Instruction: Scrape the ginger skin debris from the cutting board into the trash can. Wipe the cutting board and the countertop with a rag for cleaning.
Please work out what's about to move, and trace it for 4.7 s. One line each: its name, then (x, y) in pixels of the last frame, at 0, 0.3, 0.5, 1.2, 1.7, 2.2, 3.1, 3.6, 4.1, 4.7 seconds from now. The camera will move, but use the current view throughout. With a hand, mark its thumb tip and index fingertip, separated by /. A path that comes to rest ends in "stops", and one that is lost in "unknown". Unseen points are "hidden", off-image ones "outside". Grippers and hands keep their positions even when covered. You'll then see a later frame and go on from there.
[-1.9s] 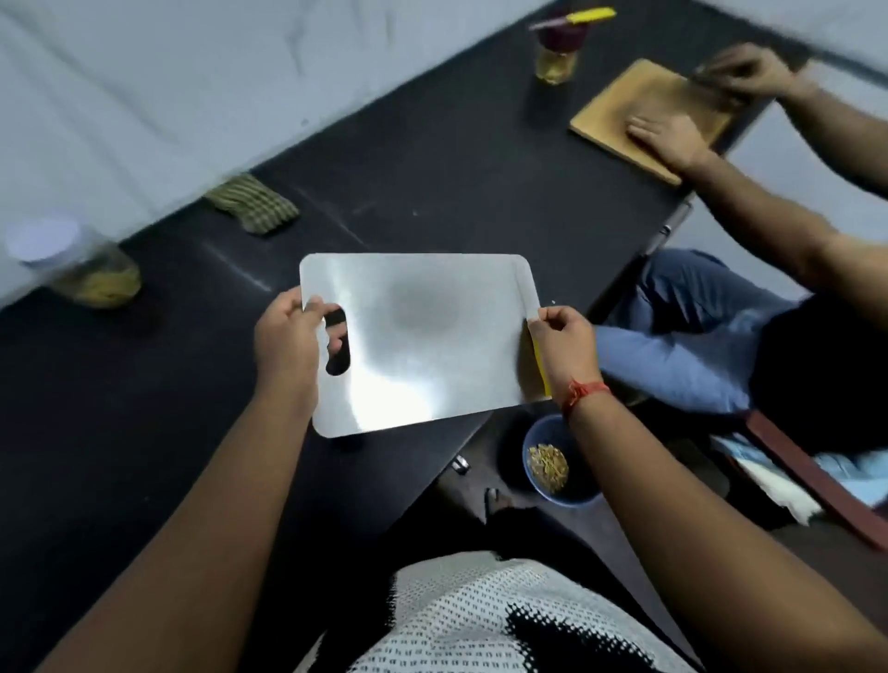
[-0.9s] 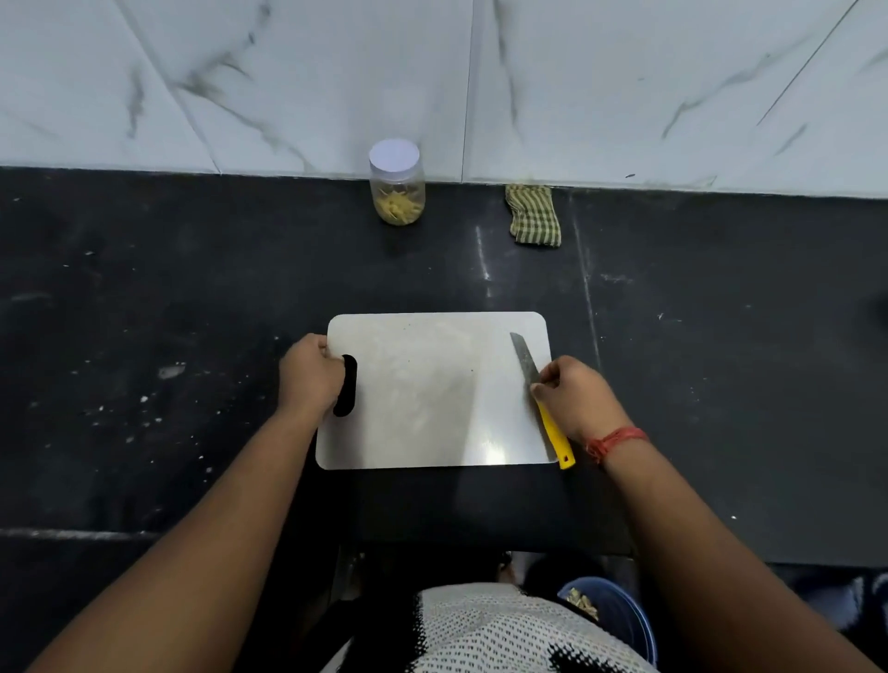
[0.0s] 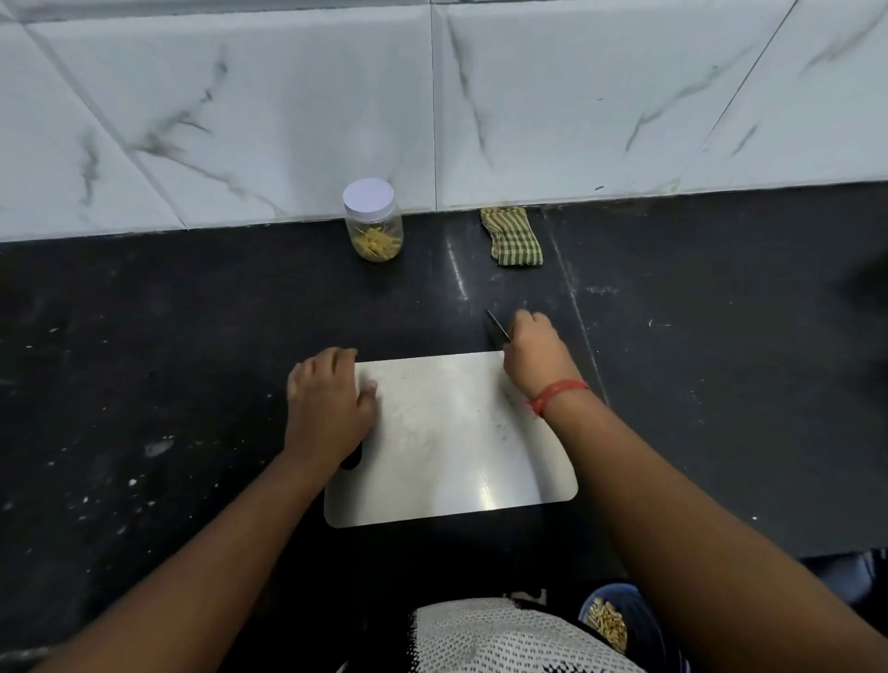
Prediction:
yellow-handled knife: (505, 334) (474, 277) (465, 266) (470, 280) stops
green checked rag: (512, 236) (512, 236) (512, 236) (510, 225) (475, 398) (456, 380) (518, 343) (502, 361) (469, 356) (512, 367)
left hand: (366, 390)/(348, 360) (389, 351)/(369, 304) (397, 337)/(371, 295) (403, 348)/(376, 309) (417, 402)/(394, 360) (408, 419)/(394, 381) (409, 417)/(397, 376) stops
right hand: (521, 343)/(514, 333) (485, 296)/(483, 277) (482, 283)/(478, 268) (524, 240)/(527, 236) (490, 443)/(501, 433) (444, 415)/(461, 372) (510, 368)/(525, 331) (500, 394)/(507, 353) (476, 389)/(473, 348) (501, 398)/(512, 356)

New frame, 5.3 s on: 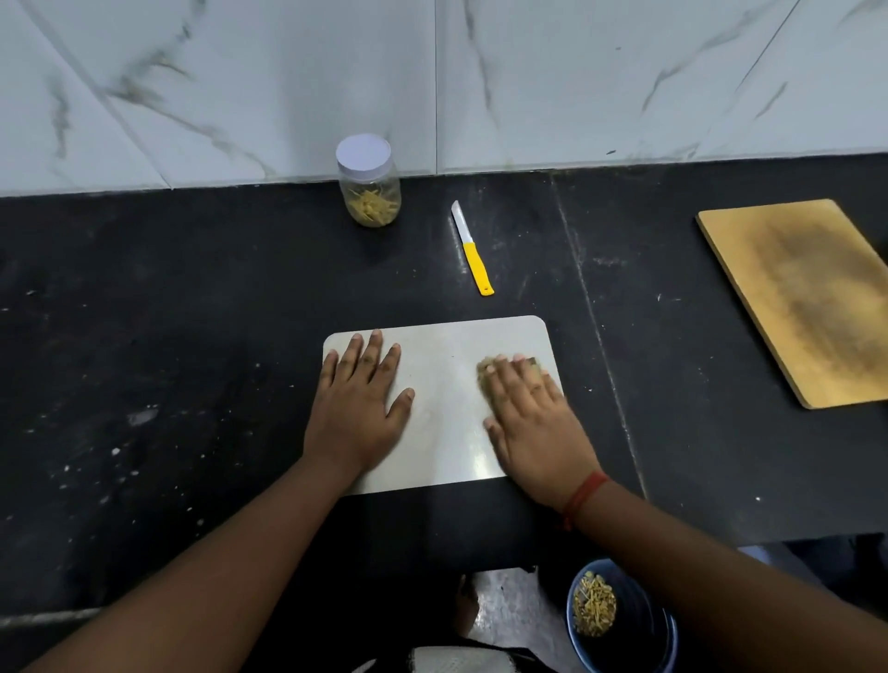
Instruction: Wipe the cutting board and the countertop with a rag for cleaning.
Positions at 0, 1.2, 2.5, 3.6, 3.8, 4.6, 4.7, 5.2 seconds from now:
green checked rag: (495, 370) (472, 315) (431, 373) (438, 323) (420, 324) (468, 342) (510, 318) (426, 321)
left hand: (404, 390)/(390, 344) (404, 389)/(391, 345) (345, 394)/(344, 357) stops
right hand: (493, 414)/(496, 365) (480, 348)/(468, 304) (444, 408)/(438, 363) (442, 354)/(440, 316) (432, 351)/(416, 315) (487, 377)/(477, 341) (509, 351)/(512, 313) (426, 362)/(424, 318)

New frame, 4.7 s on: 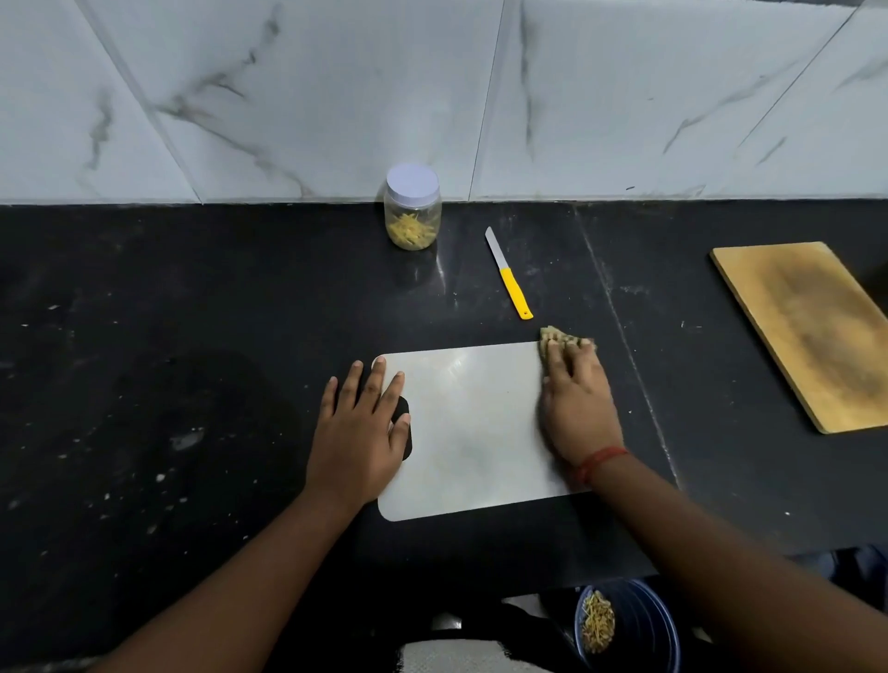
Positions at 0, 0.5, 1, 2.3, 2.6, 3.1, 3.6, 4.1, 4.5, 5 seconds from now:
green checked rag: (558, 343) (477, 345) (437, 342) (407, 429) (412, 434) (460, 375) (512, 351) (578, 359) (634, 359) (642, 385)
left hand: (398, 417)/(393, 377) (400, 417)/(394, 379) (354, 405)/(335, 364) (343, 405)/(329, 370) (353, 401)/(337, 363) (395, 410)/(380, 370) (421, 416)/(404, 373) (418, 417)/(403, 375) (422, 414)/(403, 374) (421, 409)/(396, 368)
right hand: (558, 375)/(558, 337) (478, 384)/(475, 341) (443, 389)/(436, 345) (413, 487)/(408, 438) (416, 496)/(414, 445) (459, 431)/(457, 388) (516, 398)/(516, 362) (584, 402)/(585, 367) (626, 403)/(630, 369) (574, 427)/(575, 388)

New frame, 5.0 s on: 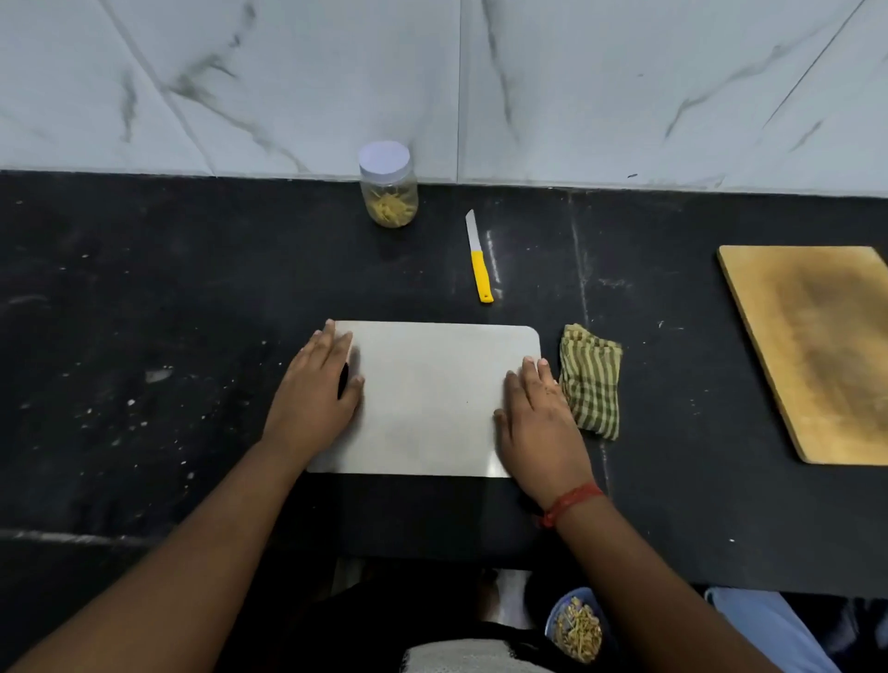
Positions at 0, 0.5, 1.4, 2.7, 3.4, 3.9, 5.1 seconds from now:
steel cutting board: (431, 397) (421, 394) (216, 380) (160, 385) stops
green checked rag: (591, 380) (591, 380) (591, 380) (591, 380) (574, 350) (498, 331) (558, 391)
left hand: (357, 374)/(343, 334) (317, 328)/(328, 325) (58, 364)/(60, 358) (283, 357)/(258, 312) (471, 388)/(455, 336) (455, 383)/(438, 335) (466, 392)/(468, 342)
right hand: (506, 412)/(517, 375) (505, 406)/(518, 376) (322, 316)/(318, 311) (317, 346)/(347, 299) (556, 367)/(592, 337) (512, 356)/(517, 316) (546, 421)/(574, 387)

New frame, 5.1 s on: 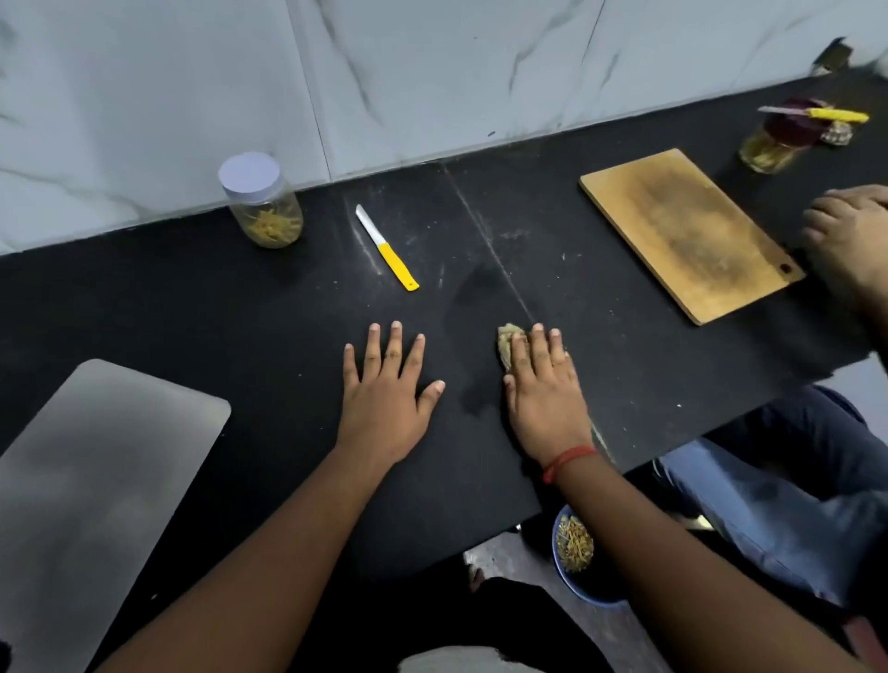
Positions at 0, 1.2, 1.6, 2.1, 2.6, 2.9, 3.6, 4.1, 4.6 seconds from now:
green checked rag: (512, 346) (511, 389) (445, 385) (415, 302) (409, 314) (408, 316) (363, 336) (344, 362) (372, 428)
left hand: (437, 380)/(416, 333) (421, 401)/(389, 358) (384, 403)/(350, 361) (357, 404)/(326, 362) (342, 397)/(310, 356) (340, 399)/(309, 358) (324, 411)/(294, 370) (315, 420)/(285, 379) (316, 428)/(288, 388)
right hand: (515, 375)/(524, 336) (516, 418)/(514, 373) (464, 408)/(451, 366) (436, 327)/(429, 290) (426, 341)/(425, 305) (416, 345)/(420, 304) (391, 359)/(377, 320) (382, 381)/(362, 343) (406, 453)/(389, 406)

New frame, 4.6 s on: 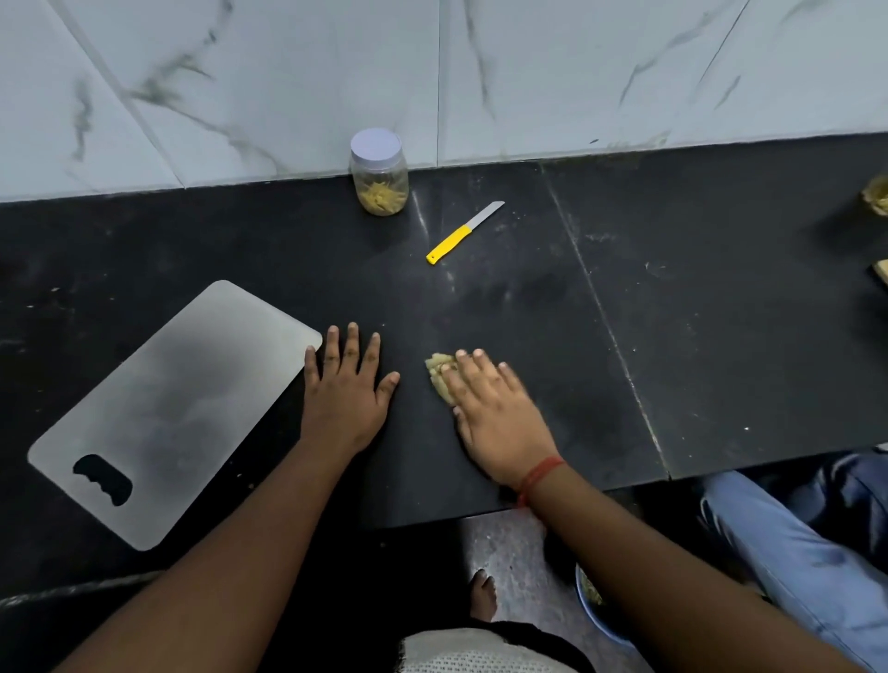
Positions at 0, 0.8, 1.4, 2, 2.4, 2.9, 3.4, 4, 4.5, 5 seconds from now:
green checked rag: (443, 373) (532, 413) (560, 394) (417, 394) (437, 289) (405, 285) (341, 294) (324, 313) (325, 309) (336, 305)
left hand: (391, 368)/(371, 332) (424, 381)/(401, 338) (426, 385)/(402, 344) (379, 374)/(353, 336) (362, 362)/(338, 324) (343, 344)/(321, 307) (324, 347)/(299, 310) (306, 353)/(277, 315) (276, 335)/(245, 296) (280, 341)/(250, 303)
right hand: (464, 409)/(457, 365) (551, 455)/(545, 407) (559, 434)/(570, 389) (429, 432)/(423, 384) (434, 324)/(440, 288) (407, 320)/(407, 283) (360, 320)/(354, 283) (341, 342)/(332, 305) (342, 339)/(332, 301) (353, 337)/(344, 299)

